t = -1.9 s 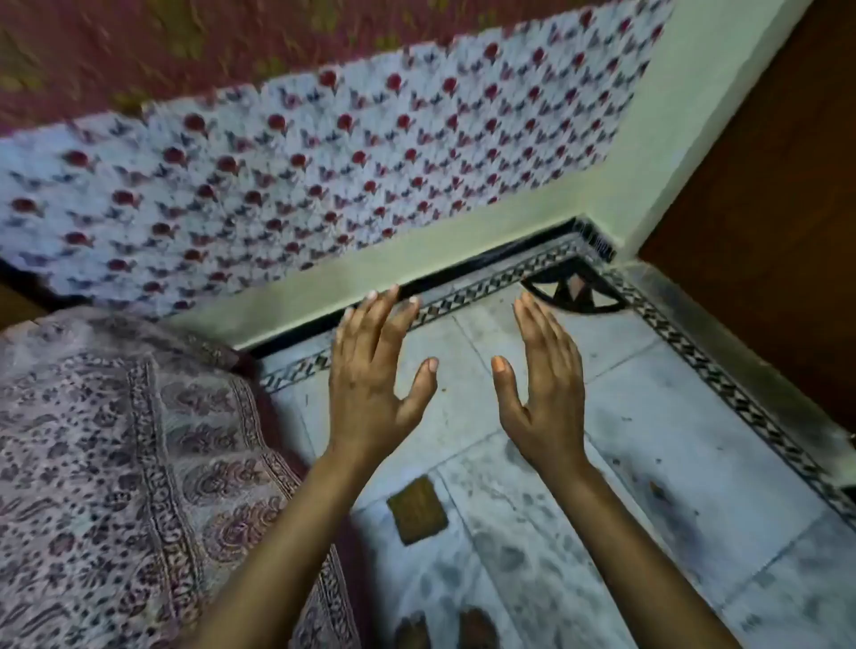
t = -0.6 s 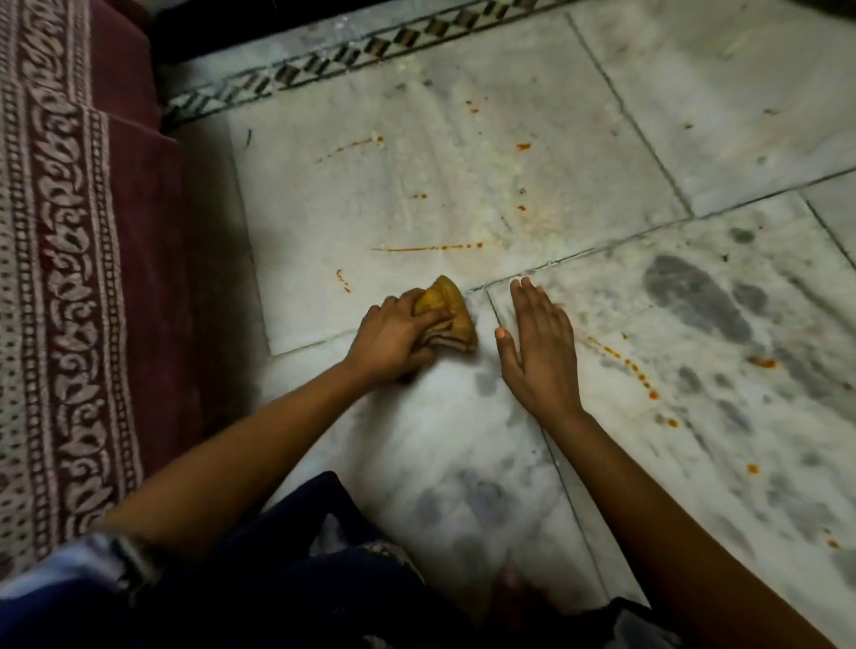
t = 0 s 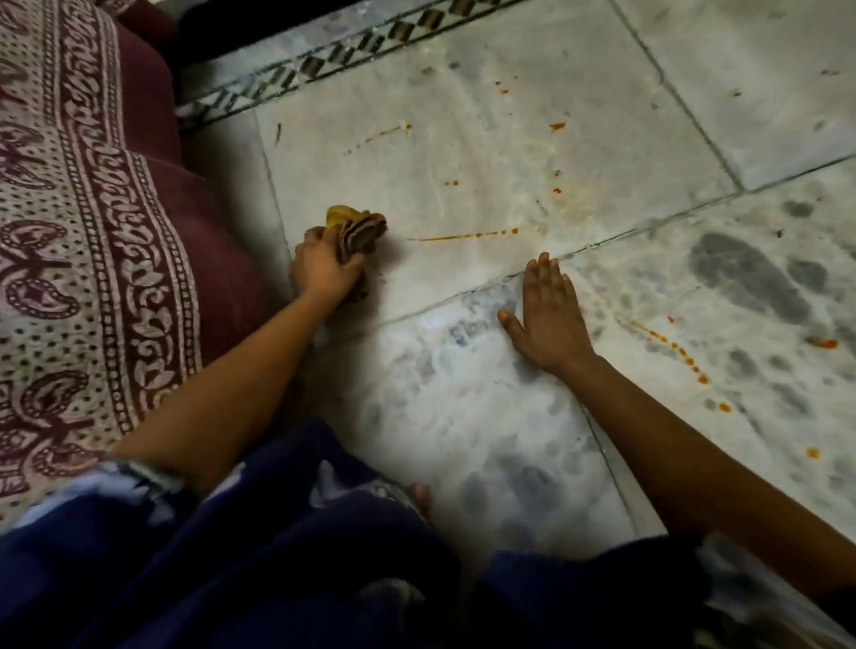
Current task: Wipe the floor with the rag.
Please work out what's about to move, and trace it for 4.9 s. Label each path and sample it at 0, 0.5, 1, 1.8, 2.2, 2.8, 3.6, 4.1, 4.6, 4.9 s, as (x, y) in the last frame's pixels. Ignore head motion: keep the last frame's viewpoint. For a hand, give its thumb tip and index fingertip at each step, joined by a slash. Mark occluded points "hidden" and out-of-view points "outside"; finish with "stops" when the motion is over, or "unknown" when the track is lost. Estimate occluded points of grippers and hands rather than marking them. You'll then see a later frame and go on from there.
mustard-yellow folded rag: (350, 238) (349, 232) (349, 223) (374, 251) (435, 260) (434, 237) (481, 180) (479, 175) (444, 176) (393, 233)
left hand: (358, 253)/(337, 228) (375, 246)/(352, 214) (378, 234)/(355, 197) (402, 278)/(398, 238) (460, 289)/(464, 250) (457, 264)/(460, 227) (515, 213)/(516, 172) (514, 208)/(512, 166) (474, 209)/(474, 168) (416, 260)/(419, 218)
right hand: (502, 309)/(535, 261) (493, 312)/(531, 268) (489, 314)/(528, 266) (496, 307)/(534, 265) (508, 287)/(551, 242) (522, 267)/(568, 233) (522, 270)/(568, 233) (523, 269)/(568, 233) (519, 267)/(564, 232) (492, 255)/(514, 215)

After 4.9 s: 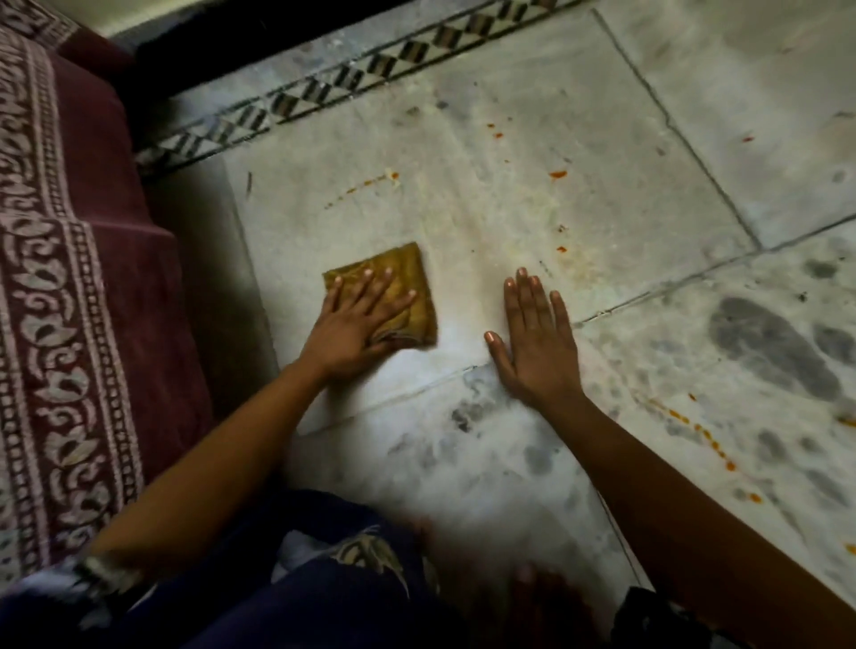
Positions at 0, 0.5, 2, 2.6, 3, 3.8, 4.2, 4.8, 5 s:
mustard-yellow folded rag: (381, 302) (362, 258) (390, 204) (395, 225) (392, 181) (453, 171) (486, 123) (495, 135) (443, 112)
left hand: (408, 340)/(410, 286) (389, 291)/(386, 242) (426, 223)/(425, 183) (435, 261)/(427, 200) (451, 209)/(431, 159) (484, 210)/(486, 164) (527, 148)/(519, 111) (531, 167)/(531, 129) (480, 135)/(466, 99)
right hand: (491, 329)/(513, 283) (463, 302)/(474, 256) (462, 302)/(474, 257) (463, 304)/(474, 257) (503, 290)/(520, 248) (583, 262)/(612, 232) stops

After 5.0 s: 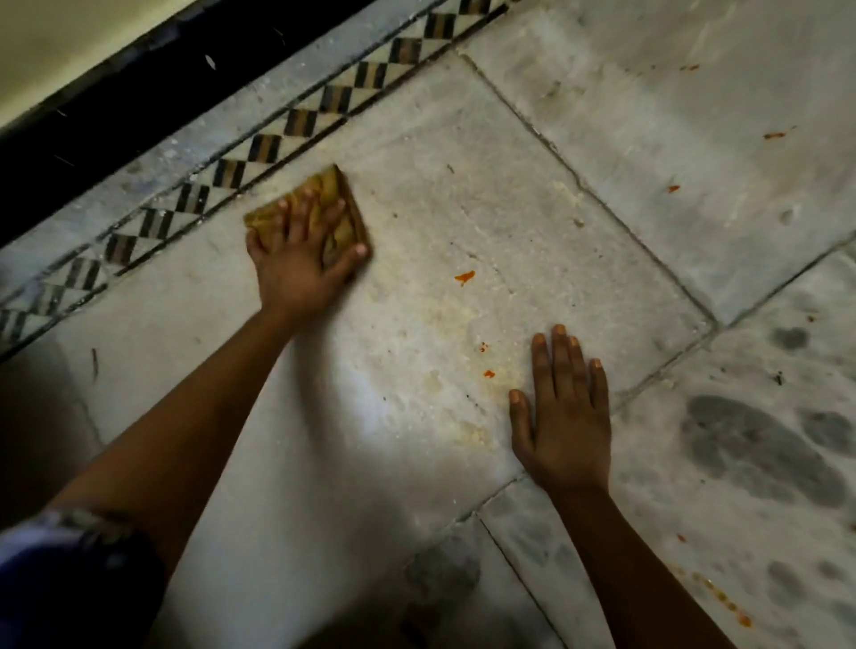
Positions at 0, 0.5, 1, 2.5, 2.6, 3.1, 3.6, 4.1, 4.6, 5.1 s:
mustard-yellow folded rag: (309, 227) (381, 267) (399, 307) (474, 335) (423, 333) (422, 394) (429, 446) (444, 430) (417, 374) (343, 260)
left hand: (362, 247)/(337, 200) (426, 304)/(421, 245) (440, 348)/(437, 283) (523, 380)/(524, 312) (468, 374)/(462, 306) (460, 440)/(464, 368) (466, 504)/(472, 430) (491, 488)/(495, 414) (472, 419)/(458, 345) (400, 277)/(377, 232)
right hand: (519, 388)/(543, 335) (518, 387)/(543, 336) (557, 378)/(585, 329) (557, 384)/(582, 333) (558, 385)/(586, 332) (549, 423)/(583, 373) stops

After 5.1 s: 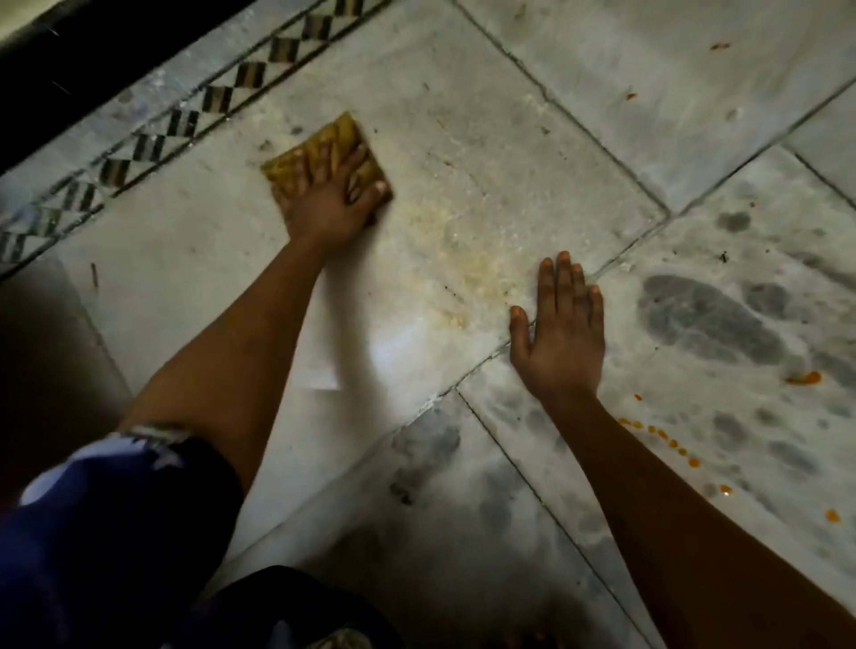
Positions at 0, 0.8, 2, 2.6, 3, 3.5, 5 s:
mustard-yellow folded rag: (328, 173) (426, 309) (577, 101) (558, 48) (612, 82) (635, 62) (562, 55)
left hand: (382, 187)/(359, 149) (443, 353)/(445, 304) (620, 5)/(596, 33) (600, 3)/(587, 5) (651, 118)/(650, 53) (685, 86)/(692, 34) (598, 82)/(606, 30)
right hand: (518, 305)/(551, 260) (519, 302)/(554, 259) (721, 211)/(765, 146) (753, 136)/(813, 98) (692, 134)/(740, 102) (702, 133)/(744, 108) (714, 92)/(764, 70)

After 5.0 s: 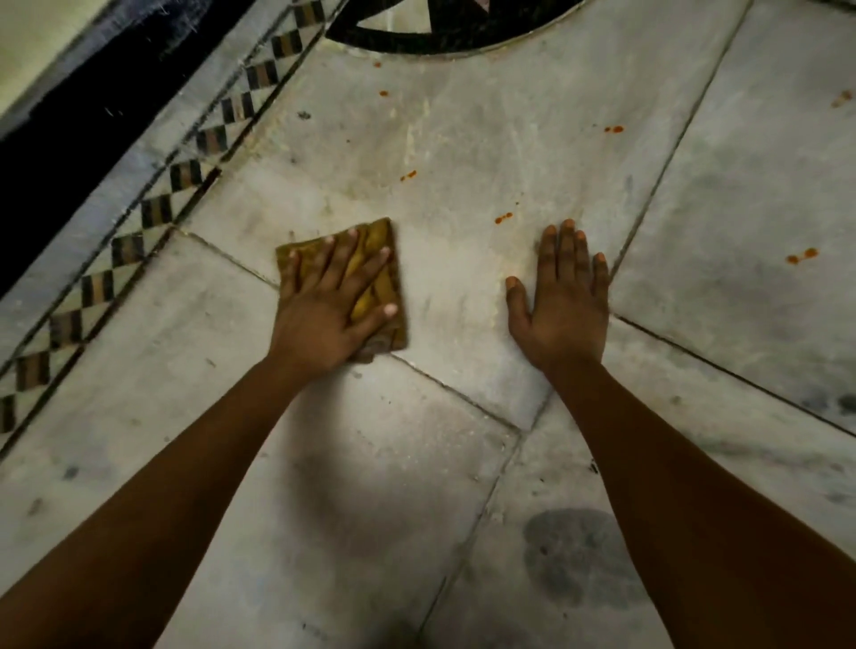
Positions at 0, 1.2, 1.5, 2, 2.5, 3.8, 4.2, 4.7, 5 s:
mustard-yellow folded rag: (342, 292) (351, 206) (378, 243) (368, 141) (371, 97) (350, 146) (444, 169) (482, 198) (438, 174)
left hand: (391, 307)/(380, 244) (394, 204)/(384, 160) (421, 250)/(419, 193) (412, 139)/(398, 96) (426, 94)/(395, 58) (402, 166)/(373, 103) (498, 173)/(498, 131) (527, 211)/(538, 169) (482, 173)/(488, 131)
right hand: (513, 277)/(554, 229) (514, 280)/(555, 233) (515, 275)/(554, 233) (533, 223)/(586, 181) (534, 224)/(589, 183) (536, 222)/(586, 185) (537, 222)/(587, 182) (553, 216)/(591, 178) (605, 246)/(648, 203)

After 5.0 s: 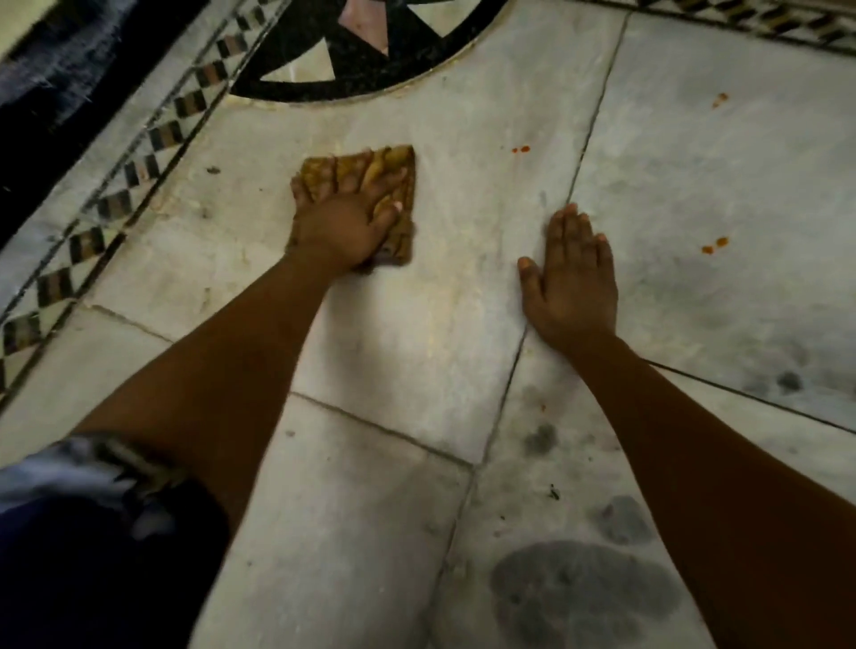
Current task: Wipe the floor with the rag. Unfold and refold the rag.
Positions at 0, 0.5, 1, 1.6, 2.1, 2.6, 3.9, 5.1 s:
mustard-yellow folded rag: (356, 209) (379, 208) (460, 175) (444, 163) (465, 139) (445, 151) (418, 312) outside
left hand: (399, 202)/(400, 161) (420, 204)/(415, 165) (495, 190)/(514, 158) (481, 167)/(493, 135) (506, 141)/(516, 114) (492, 150)/(496, 115) (440, 312)/(455, 265) outside
right hand: (529, 258)/(565, 212) (528, 254)/(565, 209) (525, 255)/(560, 213) (527, 252)/(562, 208) (527, 254)/(560, 210) (526, 254)/(558, 213) (538, 279)/(555, 248) outside

